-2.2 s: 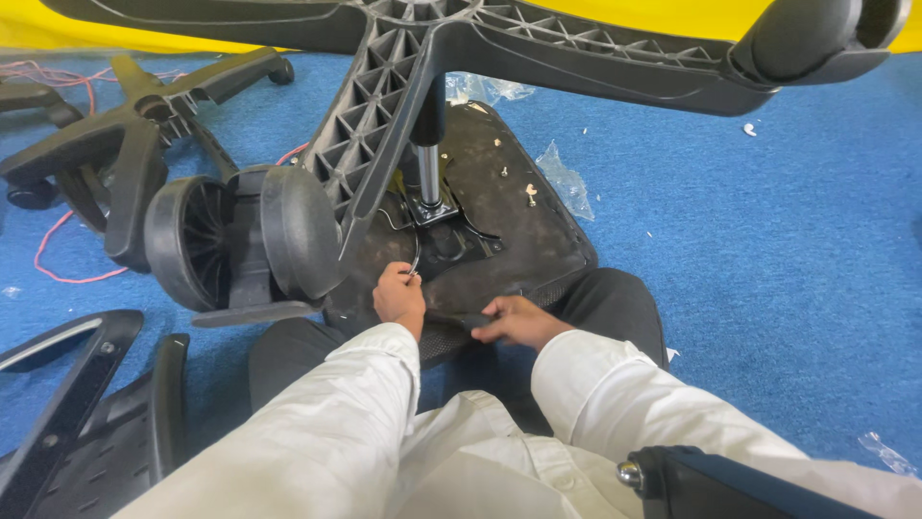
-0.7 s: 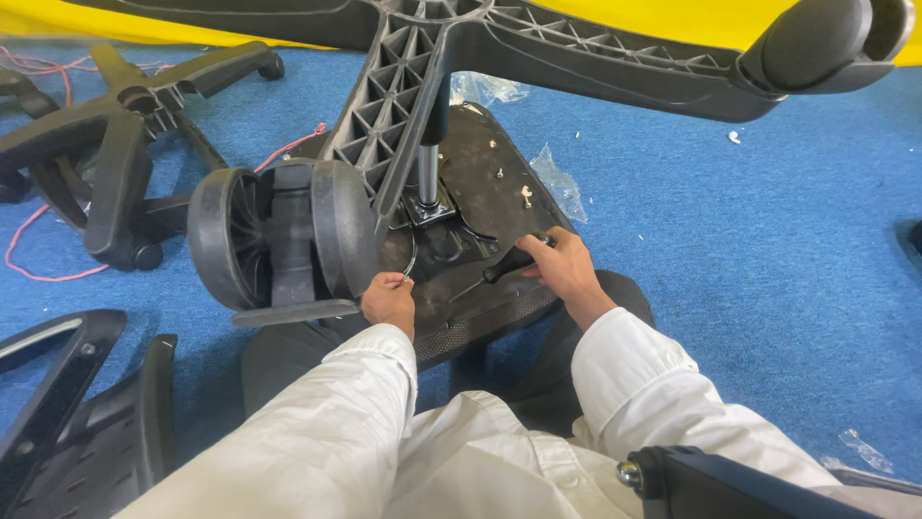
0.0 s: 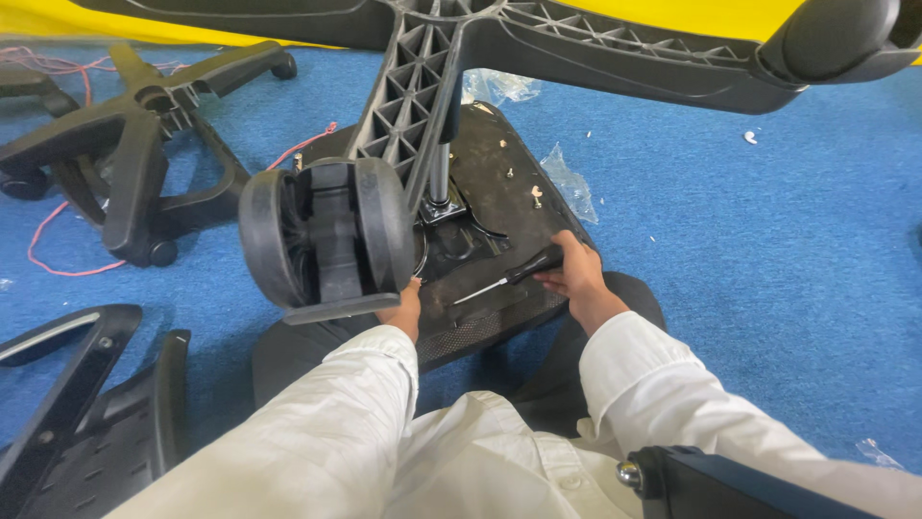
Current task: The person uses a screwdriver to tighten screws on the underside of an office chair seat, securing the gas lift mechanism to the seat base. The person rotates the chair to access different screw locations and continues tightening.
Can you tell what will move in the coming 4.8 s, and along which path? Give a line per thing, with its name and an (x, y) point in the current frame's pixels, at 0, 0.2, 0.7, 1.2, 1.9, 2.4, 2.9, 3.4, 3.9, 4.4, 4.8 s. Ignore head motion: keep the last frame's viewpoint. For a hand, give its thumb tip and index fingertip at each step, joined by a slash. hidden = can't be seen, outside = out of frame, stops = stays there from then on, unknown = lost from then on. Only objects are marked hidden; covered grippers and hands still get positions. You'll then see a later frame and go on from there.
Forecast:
black-handled screwdriver: (519, 274) (501, 292) (501, 294) (499, 294) (500, 296) (500, 297) (500, 296) (499, 298) (500, 296) (439, 224) (431, 230)
left hand: (416, 277)/(386, 290) (418, 280)/(395, 287) (419, 280)/(403, 279) (418, 278)/(413, 278) (420, 282)/(413, 279) (417, 287)/(411, 283) (420, 282)/(411, 281) (423, 283)/(415, 278) stops
right hand: (551, 237)/(546, 249) (524, 247)/(521, 264) (521, 252)/(516, 252) (519, 249)/(515, 265) (522, 250)/(515, 259) (521, 251)/(514, 257) (522, 252)/(515, 256) (521, 253)/(514, 256) (521, 244)/(519, 255) (429, 193)/(448, 188) (419, 211)/(438, 201)

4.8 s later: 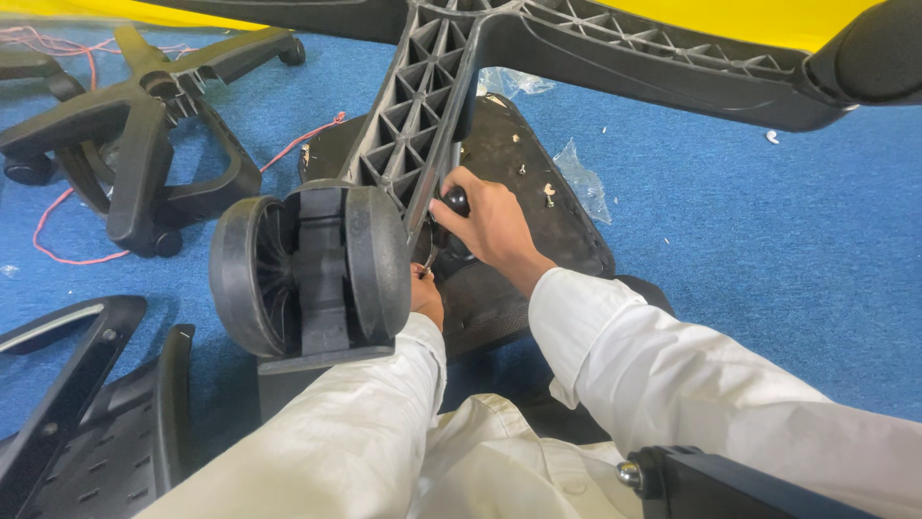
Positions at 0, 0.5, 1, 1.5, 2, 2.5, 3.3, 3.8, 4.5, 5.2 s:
right hand: (432, 205)/(451, 195) (421, 202)/(429, 185) (427, 210)/(423, 199) (438, 202)/(436, 189) (434, 203)/(427, 189) (442, 187)/(444, 179) (440, 207)/(431, 194) (426, 199)/(415, 190) (424, 191)/(413, 180) (417, 194)/(414, 189)

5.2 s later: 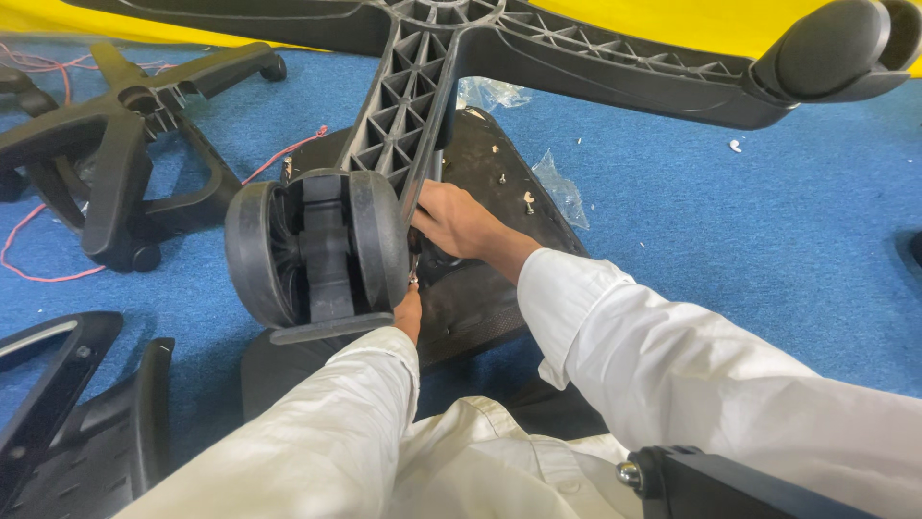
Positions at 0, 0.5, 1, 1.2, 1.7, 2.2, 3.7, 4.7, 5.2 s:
black-handled screwdriver: (415, 238) (430, 218) hidden hidden hidden hidden hidden hidden hidden
left hand: (420, 278)/(415, 273) (420, 283)/(415, 278) (417, 285)/(413, 280) (416, 285)/(411, 279) (417, 286)/(412, 280) (415, 285)/(409, 279) (432, 235)/(424, 227) stops
right hand: (402, 211)/(400, 206) (408, 224)/(398, 203) (412, 232)/(409, 213) (411, 226)/(402, 205) (411, 219)/(396, 193) (393, 210)/(389, 189) (420, 219)/(414, 196) (405, 227)/(401, 203) (414, 219)/(409, 192)

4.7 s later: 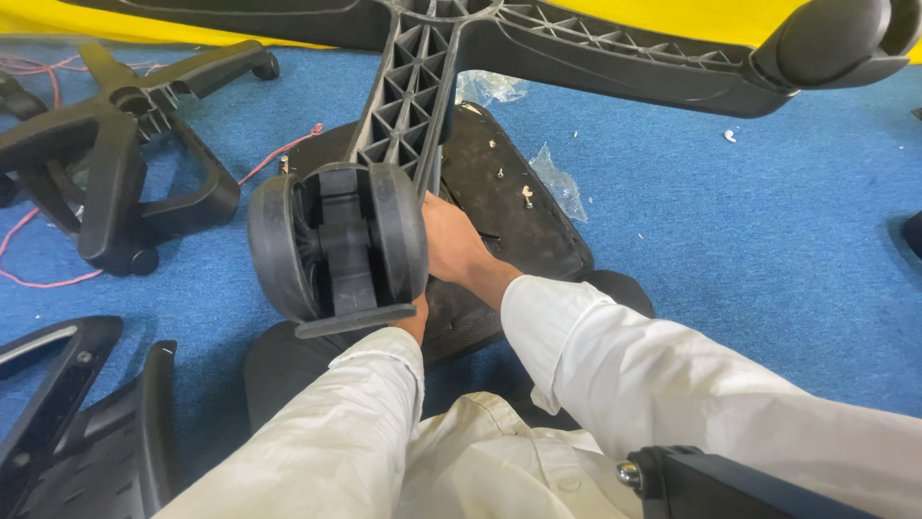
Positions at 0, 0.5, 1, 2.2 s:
left hand: (423, 235)/(414, 228) (421, 240)/(412, 232) (419, 258)/(407, 251) (416, 277)/(405, 280)
right hand: (397, 230)/(392, 206) (406, 222)/(400, 195) (411, 217)/(404, 198) (391, 240)/(385, 222)

